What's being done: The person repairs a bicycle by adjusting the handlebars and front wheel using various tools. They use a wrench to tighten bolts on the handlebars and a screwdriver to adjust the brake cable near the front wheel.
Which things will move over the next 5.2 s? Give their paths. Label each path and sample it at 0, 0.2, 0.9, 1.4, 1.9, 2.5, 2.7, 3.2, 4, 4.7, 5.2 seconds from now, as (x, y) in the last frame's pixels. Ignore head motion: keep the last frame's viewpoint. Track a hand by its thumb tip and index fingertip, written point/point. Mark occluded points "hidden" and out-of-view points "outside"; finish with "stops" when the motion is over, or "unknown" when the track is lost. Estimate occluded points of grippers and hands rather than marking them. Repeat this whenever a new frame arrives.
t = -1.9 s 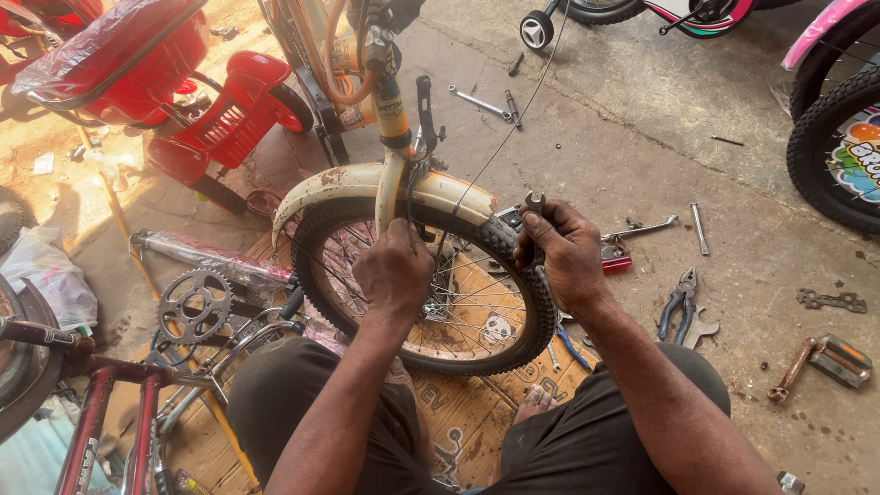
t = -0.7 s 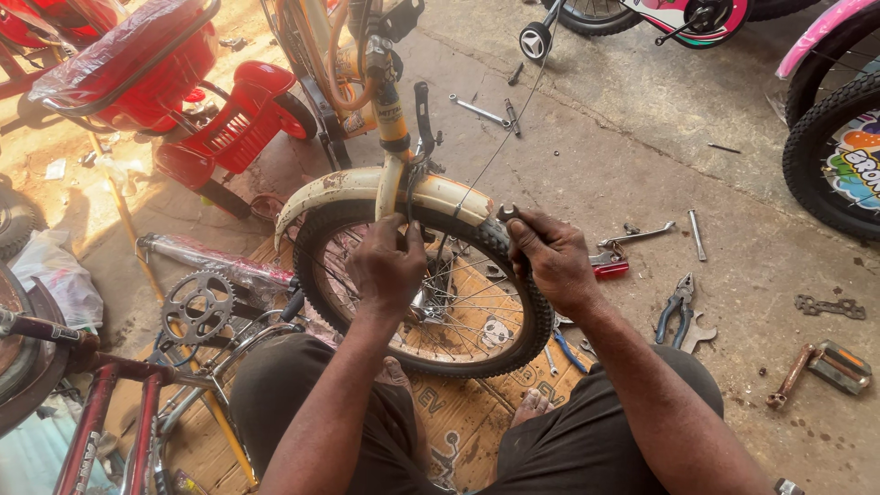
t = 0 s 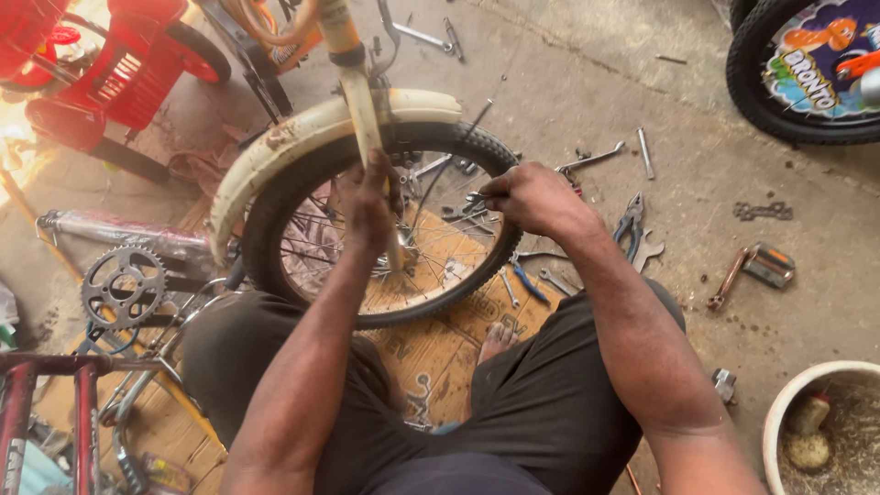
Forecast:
yellow bicycle: (360, 144) (386, 126) (388, 117) (377, 121) stops
small steel wrench: (487, 197) (508, 181) (424, 80) hidden hidden (396, 103) (400, 104) (413, 107) (399, 95) hidden hidden
left hand: (377, 151)/(393, 176) (425, 144)/(435, 167) (471, 157)/(464, 165) (400, 143)/(396, 143) (411, 126)/(389, 108) (405, 127)/(386, 109) (405, 126)/(385, 108) (388, 110)/(374, 109) (399, 116)/(385, 109) (387, 117)/(377, 119) (379, 105)/(370, 109)
right hand: (487, 205)/(482, 192) (507, 191)/(507, 180) (433, 86)/(429, 72) (408, 85)/(411, 81) (406, 84)/(406, 84) (403, 105)/(401, 94) (403, 90)/(403, 85) (426, 110)/(419, 103) (409, 94)/(409, 87) (398, 124)/(398, 114) (387, 107)/(386, 90)

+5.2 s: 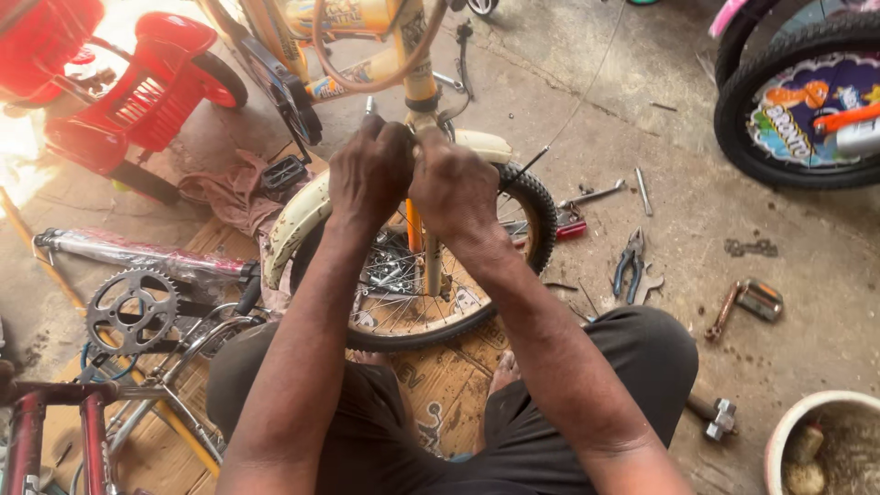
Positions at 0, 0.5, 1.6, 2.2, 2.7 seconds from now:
small steel wrench: hidden (740, 138) (535, 155) (526, 157) (522, 151)
left hand: (408, 141)/(398, 145) (426, 189)/(413, 182) (454, 207)/(440, 217) (447, 204)/(428, 220) (413, 202)/(423, 217)
right hand: (421, 145)/(420, 129) (695, 122)/(706, 100) (533, 166)/(526, 173) (526, 167)/(516, 178) (526, 162)/(515, 171)

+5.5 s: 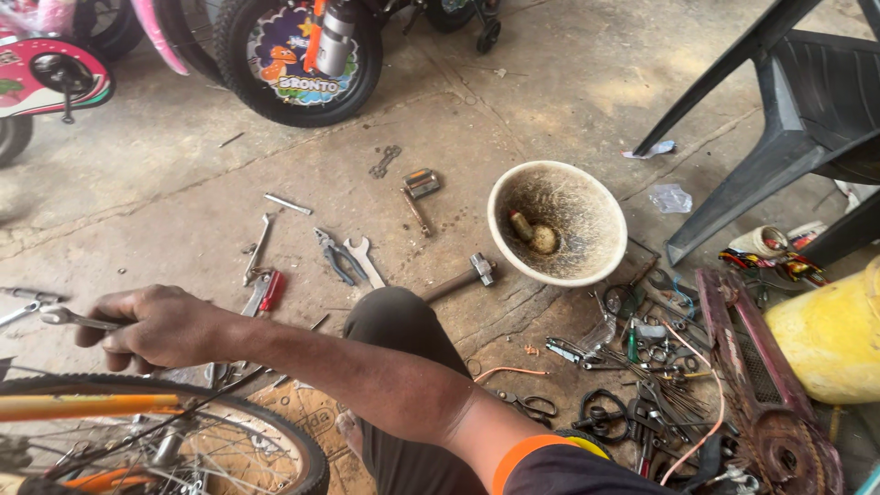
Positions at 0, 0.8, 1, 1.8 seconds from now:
yellow bicycle: (124, 426) (47, 421) (80, 401) (59, 397)
small steel wrench: (80, 320) (202, 379) (220, 385) hidden
left hand: (3, 439)/(12, 433) outside (122, 461)/(118, 458) (154, 418)/(146, 414)
right hand: (106, 347)/(85, 345) (208, 387)/(193, 386) (229, 386)/(212, 386) (189, 382)/(182, 383)

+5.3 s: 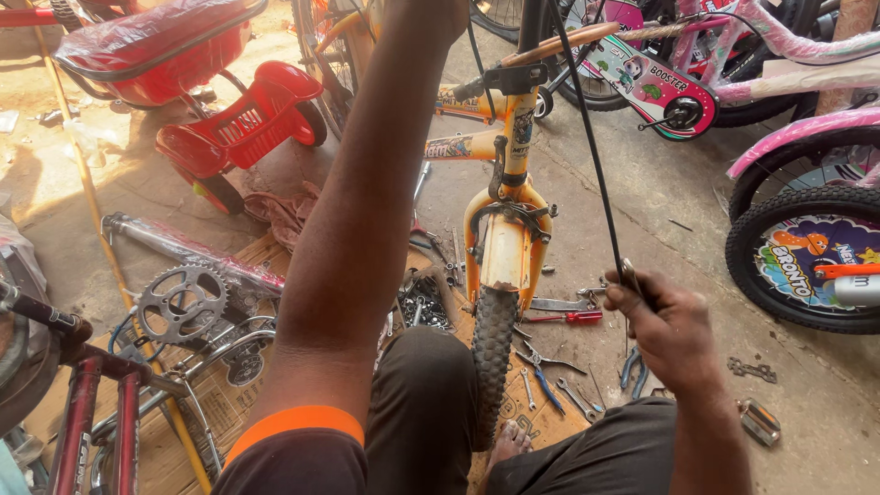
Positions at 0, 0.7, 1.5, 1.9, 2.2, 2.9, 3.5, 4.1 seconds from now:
small steel wrench: (631, 279) (624, 253) (565, 129) (561, 126) (553, 126) (557, 140) (544, 189) (511, 230)
black brake cable: (594, 151) (593, 159) (541, 103) (535, 107) (530, 107) (535, 112) (492, 133) (471, 131)
right hand: (617, 295)/(612, 281) (598, 246)/(601, 250) (532, 127)/(525, 118) (526, 128)/(521, 118) (520, 129)/(515, 119) (526, 136)/(522, 128) (533, 195)/(534, 198) (493, 242)/(487, 236)

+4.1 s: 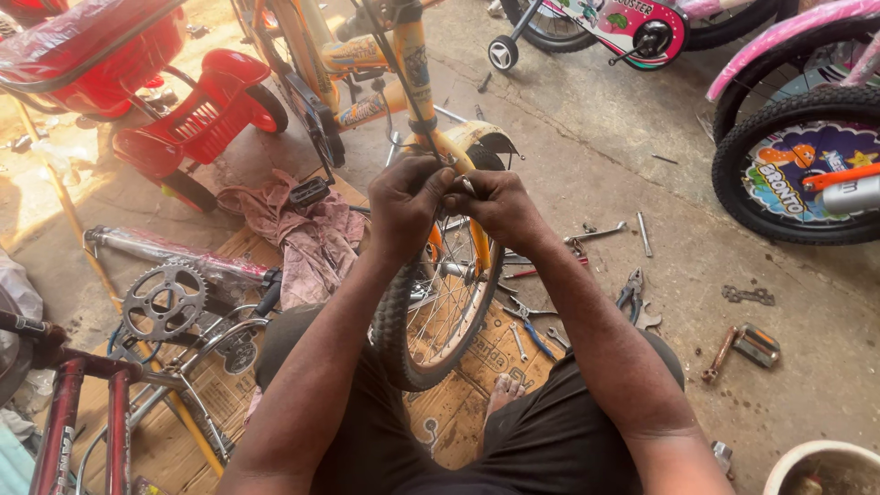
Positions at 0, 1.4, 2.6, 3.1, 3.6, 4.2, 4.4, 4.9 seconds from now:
yellow bicycle: (429, 172) (412, 198) (313, 237) (308, 225) (392, 236) (448, 210) (448, 210) hidden
small steel wrench: (466, 186) hidden hidden hidden hidden (608, 223) (780, 301) outside
dirty white bowl: (825, 473) (825, 473) (825, 473) (825, 473) (825, 473) (825, 473) (825, 473) outside
left hand: (447, 172)/(442, 165) (352, 287)/(353, 288) (248, 330)/(236, 302) (202, 302)/(170, 256) (431, 166)/(413, 143) (586, 213)/(587, 206) (597, 226)/(595, 218) (601, 254)/(602, 242)
right hand: (449, 201)/(444, 195) (457, 251)/(462, 242) (332, 264)/(347, 254) (333, 277)/(346, 261) (411, 244)/(424, 235) (610, 234)/(607, 227) (767, 308)/(759, 296) outside

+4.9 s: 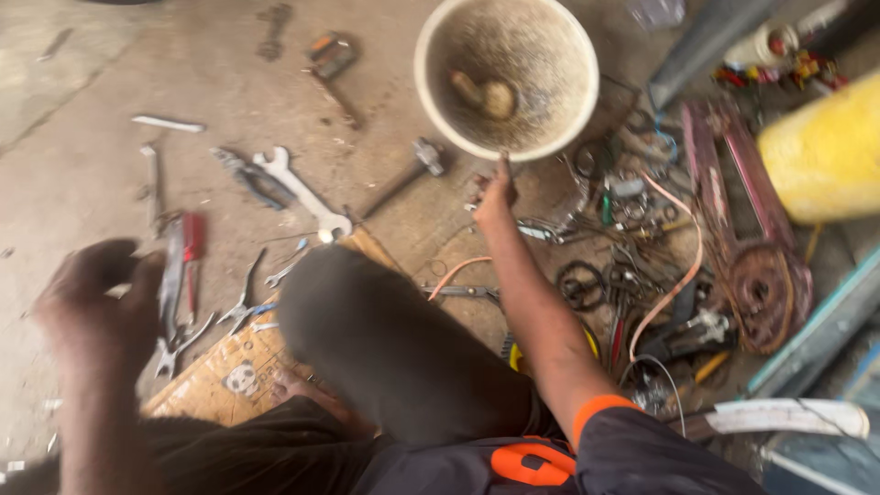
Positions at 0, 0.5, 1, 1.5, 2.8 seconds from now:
small steel wrench: (474, 205) (590, 258) (707, 313) (586, 94) (562, 8)
dirty white bowl: (506, 74) (518, 112) (653, 215) (671, 217) (671, 217)
left hand: (148, 261)/(131, 253) (224, 232)/(209, 221) (263, 218)/(248, 203) (250, 248)/(232, 230) (265, 241)/(246, 223)
right hand: (506, 145)/(489, 159) (536, 175)/(531, 180) (699, 285)/(706, 310) (542, 96)/(542, 63) outside

